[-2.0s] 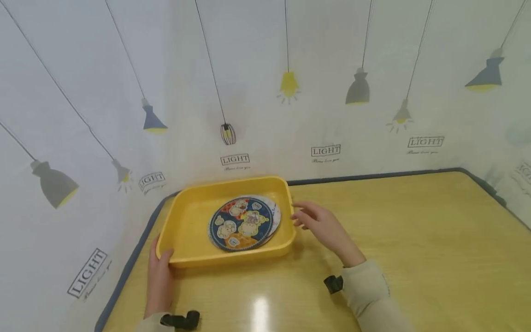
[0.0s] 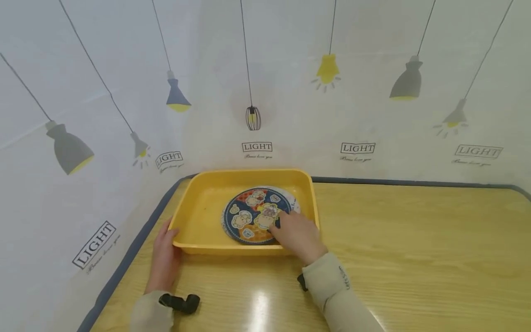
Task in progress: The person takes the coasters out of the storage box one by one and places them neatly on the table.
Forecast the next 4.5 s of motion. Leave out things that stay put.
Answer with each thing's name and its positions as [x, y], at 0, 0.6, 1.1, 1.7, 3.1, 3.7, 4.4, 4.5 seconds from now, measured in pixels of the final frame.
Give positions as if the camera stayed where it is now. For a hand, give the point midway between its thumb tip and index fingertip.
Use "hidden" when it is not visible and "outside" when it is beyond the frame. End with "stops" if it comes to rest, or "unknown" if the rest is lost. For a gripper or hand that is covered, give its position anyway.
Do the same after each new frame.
right hand: [275, 222] [275, 207] [271, 219] [274, 212] [278, 204] [279, 204] [284, 196] [284, 196]

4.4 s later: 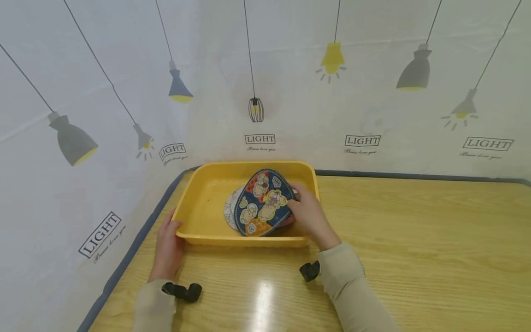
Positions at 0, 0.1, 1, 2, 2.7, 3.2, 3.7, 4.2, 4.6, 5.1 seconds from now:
blue cartoon round coaster: [263, 203] [263, 203] [267, 195] [270, 190] [277, 189] [284, 184] [294, 181] [295, 186] [305, 185] [328, 179]
white floral round coaster: hidden hidden hidden [271, 221] [268, 218] [265, 211] [265, 206] [264, 207] [265, 205] [269, 204]
right hand: [286, 190] [286, 190] [293, 184] [299, 182] [306, 181] [314, 180] [322, 181] [323, 187] [334, 188] [355, 184]

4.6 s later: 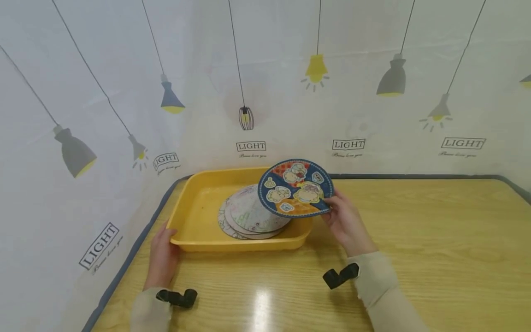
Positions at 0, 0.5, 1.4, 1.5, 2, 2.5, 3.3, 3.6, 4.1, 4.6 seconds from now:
blue cartoon round coaster: [295, 188] [316, 181] [347, 171] [350, 171] [366, 167] [376, 171] [390, 203] [391, 206] stops
right hand: [323, 190] [342, 185] [372, 180] [374, 180] [389, 180] [397, 184] [409, 204] [410, 200] [407, 200] [403, 204]

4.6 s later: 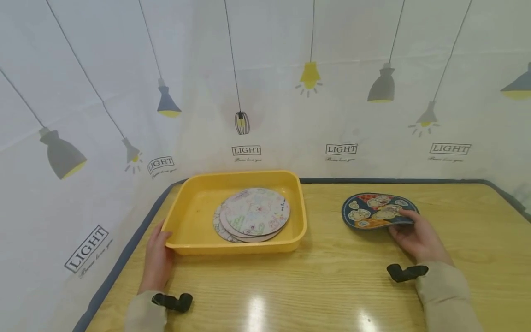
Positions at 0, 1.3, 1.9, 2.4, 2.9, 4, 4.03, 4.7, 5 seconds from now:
blue cartoon round coaster: [380, 210] [383, 206] [395, 201] [407, 197] [415, 197] [424, 196] [424, 196] [446, 199] [448, 200]
right hand: [394, 207] [402, 216] [412, 211] [423, 207] [427, 209] [436, 207] [436, 207] [451, 210] [451, 210]

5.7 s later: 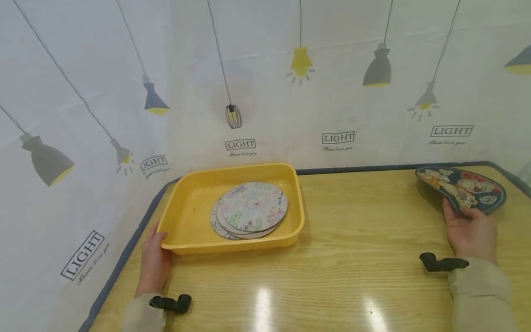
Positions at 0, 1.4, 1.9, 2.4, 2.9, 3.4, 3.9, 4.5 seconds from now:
blue cartoon round coaster: [460, 188] hidden hidden [479, 199] [481, 200] [471, 204] stops

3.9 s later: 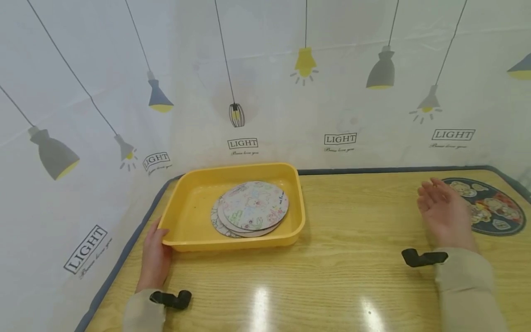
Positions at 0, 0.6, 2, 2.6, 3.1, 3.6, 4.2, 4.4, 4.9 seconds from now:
right hand: [429, 180] [370, 176] [279, 218] [276, 210] [273, 198] [265, 191] [263, 207] [266, 210] [267, 212]

